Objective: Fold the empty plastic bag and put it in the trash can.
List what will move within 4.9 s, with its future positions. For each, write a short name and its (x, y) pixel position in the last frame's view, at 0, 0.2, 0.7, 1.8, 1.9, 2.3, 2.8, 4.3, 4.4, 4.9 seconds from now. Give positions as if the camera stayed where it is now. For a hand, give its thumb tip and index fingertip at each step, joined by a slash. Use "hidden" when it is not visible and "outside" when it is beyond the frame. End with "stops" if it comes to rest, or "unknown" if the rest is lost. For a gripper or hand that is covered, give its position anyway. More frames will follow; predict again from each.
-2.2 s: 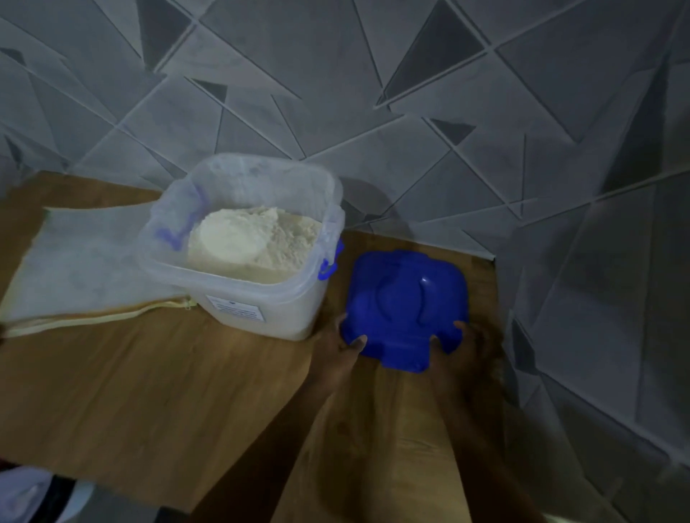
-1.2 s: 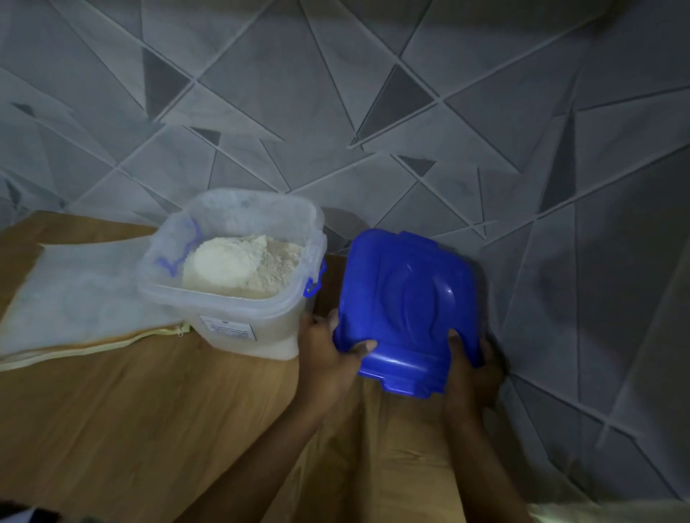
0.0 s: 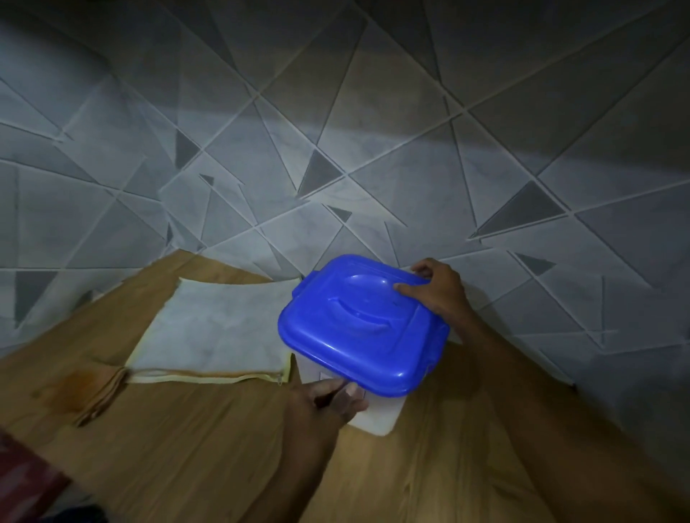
translucent flour container: (364, 401) (364, 401) (364, 401) (348, 377) (345, 376) (343, 375) (340, 378) stops
left hand: (356, 385)/(360, 387) (339, 367)/(320, 368) (326, 361)/(320, 310) (337, 280)/(311, 273) (336, 281)/(313, 274) (334, 284)/(314, 274) (331, 285)/(312, 275) (331, 276)/(304, 285) (330, 277)/(302, 281) (327, 277)/(302, 279)
right hand: (394, 290)/(411, 276) (393, 286)/(410, 269) (414, 298)/(432, 288) (408, 297)/(415, 315) (409, 297)/(422, 315) (405, 296)/(456, 302) (412, 300)/(449, 297) (417, 292)/(439, 287) (415, 291)/(438, 289) (410, 290)/(433, 308)

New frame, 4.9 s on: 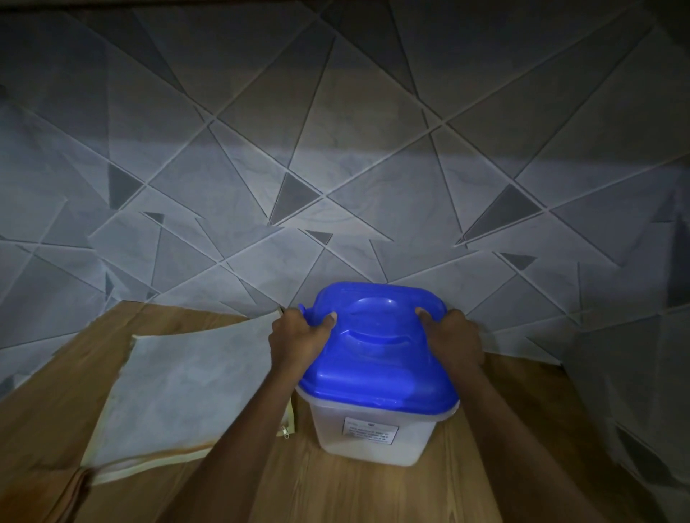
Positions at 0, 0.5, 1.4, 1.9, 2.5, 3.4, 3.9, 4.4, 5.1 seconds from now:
blue plastic lid: (377, 344) (380, 343) (376, 340) (382, 337) (405, 312) (412, 306) stops
translucent flour container: (373, 425) (376, 425) (372, 421) (379, 423) (398, 389) (407, 372) stops
white and yellow printed plastic bag: (185, 394) (185, 394) (185, 394) (185, 394) (185, 394) (185, 394) (185, 394) (185, 394) (206, 383)
left hand: (334, 310)/(302, 316) (329, 308)/(310, 317) (328, 343)/(317, 329) (335, 339)/(334, 323) (367, 305)/(362, 300) (300, 406)/(298, 396) (141, 467)/(143, 457) (98, 450)/(99, 442) (108, 439)/(97, 441)
right hand: (422, 307)/(444, 321) (420, 306)/(444, 321) (430, 355)/(447, 342) (440, 352)/(451, 339) (458, 317)/(472, 307) (382, 418)/(383, 412) (230, 447)/(225, 446) (228, 429)/(227, 424) (266, 407)/(274, 401)

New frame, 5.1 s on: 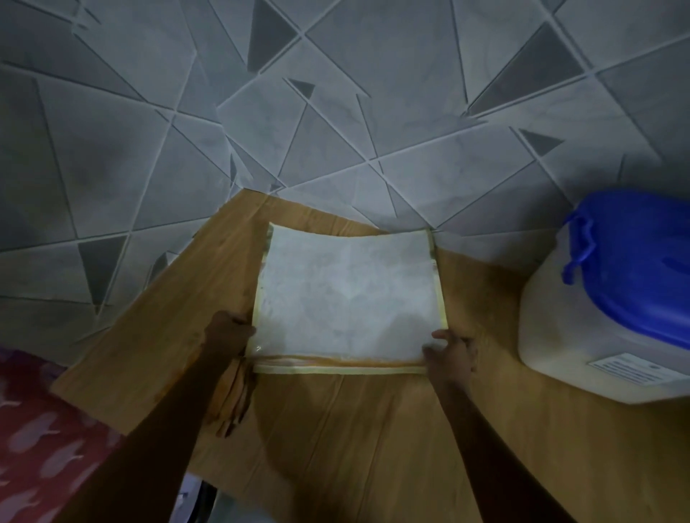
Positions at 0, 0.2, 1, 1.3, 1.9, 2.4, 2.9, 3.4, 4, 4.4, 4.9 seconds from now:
white and yellow printed plastic bag: (349, 299) (352, 297) (386, 298) (381, 313) (382, 317) (369, 347) (363, 342) (376, 330) (394, 334) (390, 333) (361, 320)
left hand: (254, 329)/(243, 327) (257, 311)/(247, 311) (386, 325)/(387, 324) (407, 354)/(403, 350) (331, 325)/(321, 315) (319, 356)/(328, 349) (312, 374)/(313, 357) (325, 342)/(329, 335) (351, 336)/(344, 341) (353, 337)/(348, 334) (314, 334)/(310, 318)
right hand: (425, 341)/(432, 336) (430, 341)/(435, 334) (401, 362)/(427, 336) (431, 357)/(414, 359) (408, 347)/(418, 341) (421, 374)/(407, 361) (402, 366)/(400, 360) (415, 347)/(429, 337) (428, 354)/(438, 349) (430, 347)/(436, 342) (402, 335)/(425, 305)

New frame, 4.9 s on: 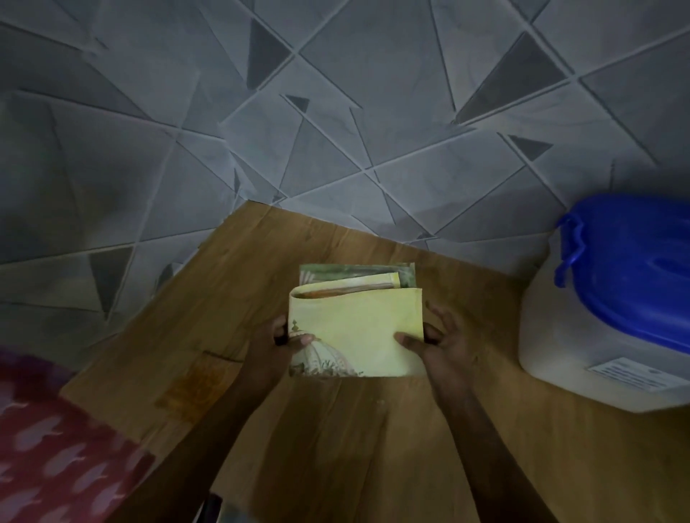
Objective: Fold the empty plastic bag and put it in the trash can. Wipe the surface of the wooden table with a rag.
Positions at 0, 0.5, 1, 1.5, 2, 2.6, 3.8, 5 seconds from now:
white and yellow printed plastic bag: (356, 325) (219, 402) outside outside (141, 510) (178, 487) (169, 522) hidden
lavender plastic dustpan: hidden outside outside outside outside (172, 518) outside (183, 504)
left hand: (309, 339)/(306, 323) (152, 438)/(151, 414) outside outside outside outside outside outside
right hand: (396, 339)/(419, 310) (276, 406)/(290, 369) outside outside/(103, 499) (158, 509)/(161, 475) (185, 495)/(196, 464) (176, 514)/(175, 486) (194, 504)/(201, 495)

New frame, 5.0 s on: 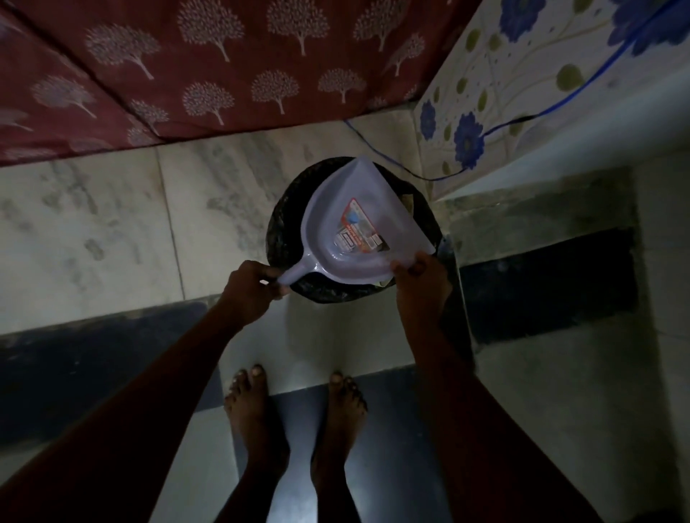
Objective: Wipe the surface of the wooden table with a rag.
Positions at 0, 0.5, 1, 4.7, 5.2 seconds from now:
lavender plastic dustpan: (356, 229) (362, 224) (422, 187) hidden hidden
left hand: (286, 288)/(286, 281) (282, 293)/(294, 281) (185, 437)/(211, 403) unknown
right hand: (397, 264)/(407, 261) (411, 263)/(417, 267) (590, 399)/(599, 364) unknown

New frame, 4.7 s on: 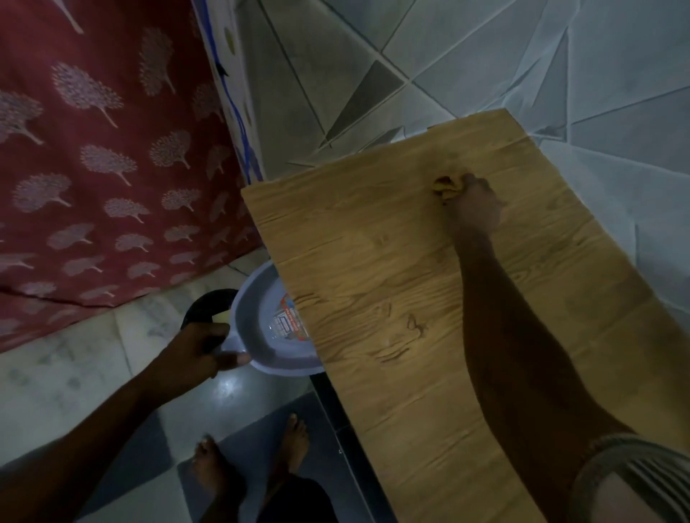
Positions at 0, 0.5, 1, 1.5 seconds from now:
lavender plastic dustpan: (274, 324) (277, 322) (278, 332) (288, 369)
orange-brown rag: hidden (416, 218) (351, 285) (465, 273)
left hand: (252, 355)/(237, 363) (255, 354)/(244, 356) (254, 369)/(240, 377) (262, 404)/(251, 410)

